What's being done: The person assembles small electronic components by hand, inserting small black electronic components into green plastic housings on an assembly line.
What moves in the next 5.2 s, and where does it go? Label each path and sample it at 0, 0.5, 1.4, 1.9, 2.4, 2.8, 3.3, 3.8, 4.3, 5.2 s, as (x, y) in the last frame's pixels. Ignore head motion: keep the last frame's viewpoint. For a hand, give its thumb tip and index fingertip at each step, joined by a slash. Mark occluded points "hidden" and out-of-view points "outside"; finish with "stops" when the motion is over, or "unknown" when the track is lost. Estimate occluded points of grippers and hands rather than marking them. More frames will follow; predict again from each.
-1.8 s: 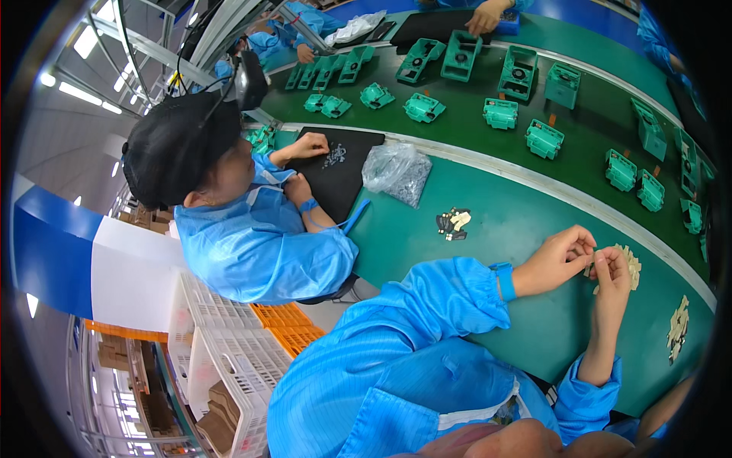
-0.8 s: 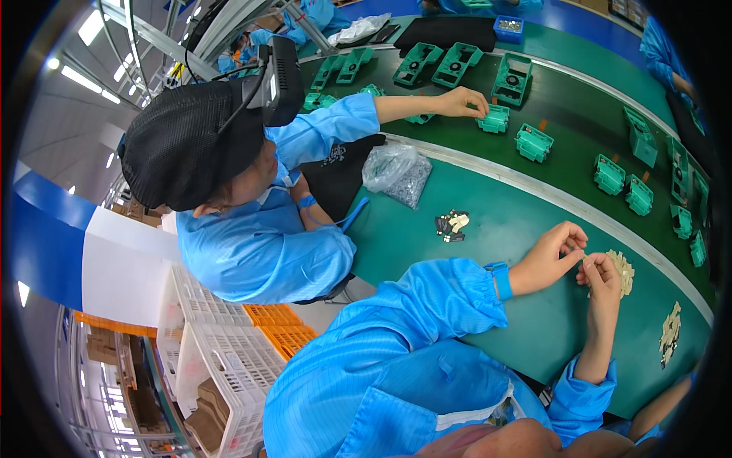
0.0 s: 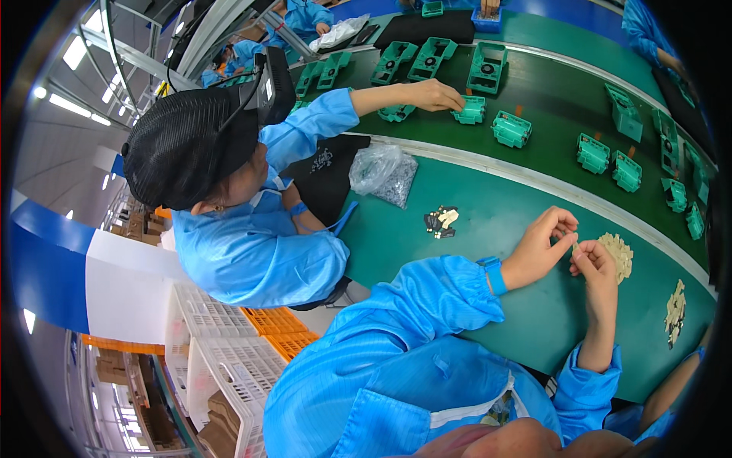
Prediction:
small black strip component: (576, 243) (581, 227) (568, 232) (573, 243) (576, 248) (581, 250) (581, 253) (584, 254) (587, 255) (594, 258)
left hand: (572, 239)/(572, 224) (568, 231)/(567, 221) (563, 237)/(564, 231) (568, 248)/(570, 243) (572, 251)/(574, 247) (576, 251)/(577, 249) (577, 255)/(578, 252) (579, 256)/(581, 252) (582, 259)/(582, 256) (587, 265)/(585, 261)
right hand: (576, 251)/(574, 250) (586, 236)/(582, 230) (567, 243)/(565, 234) (573, 251)/(574, 246) (576, 253)/(577, 247) (580, 256)/(580, 250) (583, 259)/(582, 254) (585, 260)/(585, 255) (585, 260)/(586, 257) (594, 266)/(593, 263)

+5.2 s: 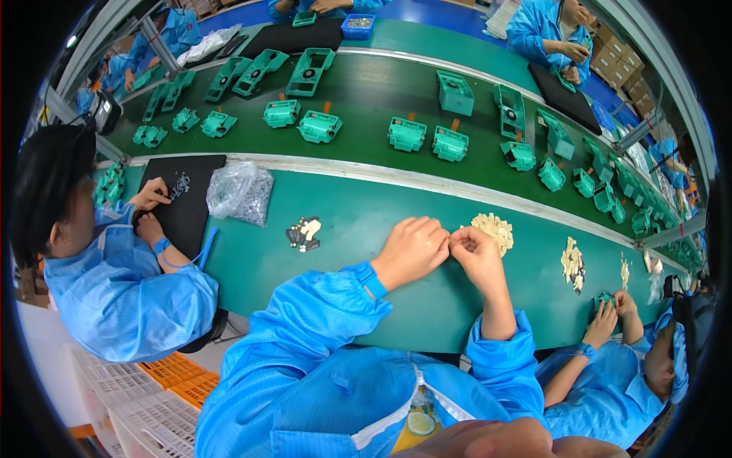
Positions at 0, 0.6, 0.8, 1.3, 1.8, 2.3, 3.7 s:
small black strip component: (451, 237) (448, 231) (452, 229) (486, 216) (468, 222) (461, 232) (472, 237)
left hand: (444, 245)/(441, 242) (439, 233)/(437, 228) (440, 230)/(438, 227) (477, 234)/(469, 235) (452, 226)/(463, 201) (454, 235)/(453, 229) (460, 242)/(464, 237)
right hand: (453, 244)/(451, 241) (454, 239)/(454, 239) (462, 236)/(461, 237) (491, 216)/(490, 214) (475, 224)/(472, 219) (468, 232)/(466, 223) (486, 239)/(487, 239)

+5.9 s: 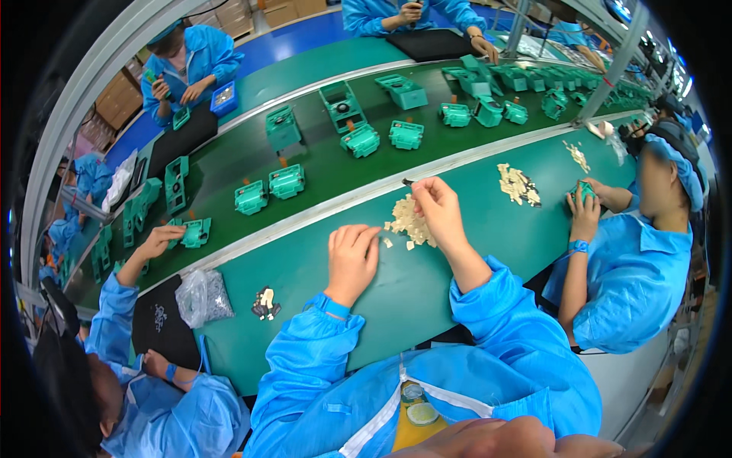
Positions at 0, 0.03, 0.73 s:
right hand: (415, 184)/(413, 187) (416, 183)/(414, 185) (488, 117)/(507, 100)

